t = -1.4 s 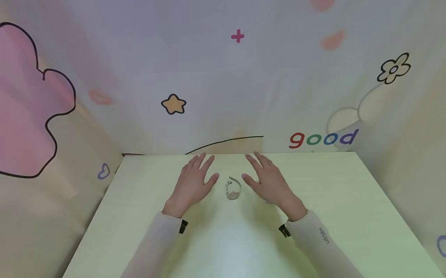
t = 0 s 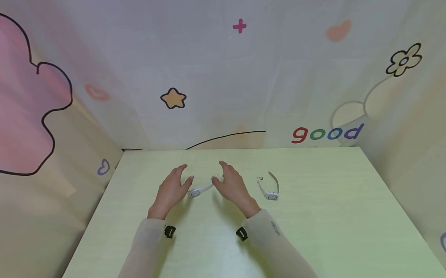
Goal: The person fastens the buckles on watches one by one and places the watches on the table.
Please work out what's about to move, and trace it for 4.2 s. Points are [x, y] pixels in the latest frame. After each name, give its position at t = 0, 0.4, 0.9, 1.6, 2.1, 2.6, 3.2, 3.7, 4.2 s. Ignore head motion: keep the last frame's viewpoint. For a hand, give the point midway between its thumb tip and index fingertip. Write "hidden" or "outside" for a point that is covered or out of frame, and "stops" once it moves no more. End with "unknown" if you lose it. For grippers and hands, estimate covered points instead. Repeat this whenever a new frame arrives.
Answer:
white wristwatch: [196, 193] [196, 193] [196, 193] [196, 194] [197, 194] [198, 194] [203, 191] [210, 190] [221, 187]
left hand: [194, 169] [194, 172] [195, 174] [195, 179] [194, 178] [196, 172] [203, 168] [209, 167] [219, 165]
right hand: [219, 167] [217, 169] [215, 178] [216, 180] [217, 181] [213, 173] [217, 170] [224, 169] [234, 165]

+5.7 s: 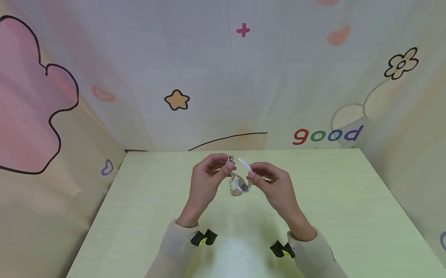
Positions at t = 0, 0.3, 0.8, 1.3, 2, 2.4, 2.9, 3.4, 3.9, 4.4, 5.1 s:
white wristwatch: [242, 185] [242, 185] [244, 187] [246, 187] [243, 185] [242, 186] [241, 186] [241, 186] [241, 186] [241, 186] [239, 175]
left hand: [234, 161] [236, 162] [240, 164] [243, 166] [242, 164] [242, 165] [245, 168] [245, 168] [243, 168] [246, 170] [247, 173]

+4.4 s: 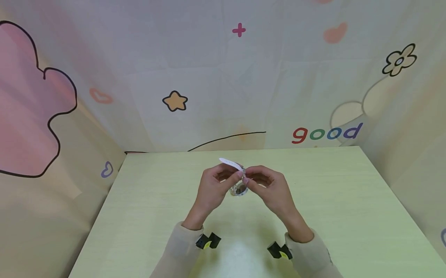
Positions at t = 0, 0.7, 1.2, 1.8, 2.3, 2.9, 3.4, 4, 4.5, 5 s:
white wristwatch: [239, 185] [237, 175] [237, 177] [239, 177] [238, 176] [241, 172] stops
right hand: [246, 174] [245, 170] [246, 168] [249, 167] [251, 166] [251, 168] [249, 169] stops

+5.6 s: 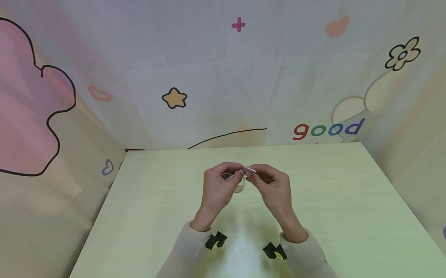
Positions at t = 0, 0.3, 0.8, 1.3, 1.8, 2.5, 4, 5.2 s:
white wristwatch: [243, 171] [243, 171] [237, 181] [240, 184] [241, 177] stops
right hand: [248, 169] [247, 170] [246, 171] [248, 171] [252, 168] [251, 169] [253, 170] [257, 173]

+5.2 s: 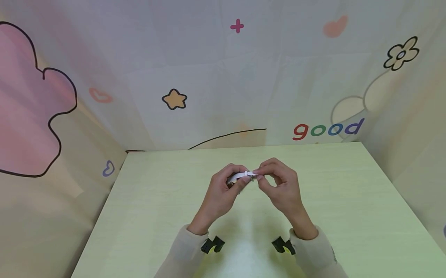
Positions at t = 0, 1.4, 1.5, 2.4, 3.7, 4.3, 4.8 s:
left hand: [250, 174] [247, 167] [248, 167] [245, 165] [241, 168] [240, 170] [239, 174]
right hand: [257, 173] [251, 166] [252, 165] [247, 165] stops

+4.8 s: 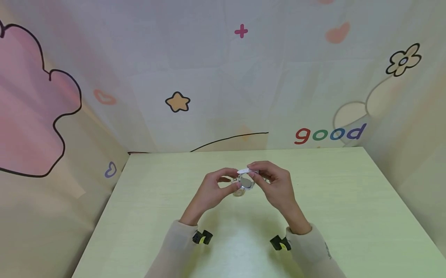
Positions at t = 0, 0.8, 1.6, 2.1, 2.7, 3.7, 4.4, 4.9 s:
white wristwatch: [245, 181] [243, 180] [239, 180] [239, 181] [241, 181] [234, 178] [230, 183] [224, 184]
left hand: [242, 176] [241, 174] [240, 173] [240, 173] [240, 173] [233, 170] [226, 172] [221, 173]
right hand: [250, 170] [248, 173] [244, 174] [244, 175] [247, 174] [242, 174] [236, 174] [233, 174]

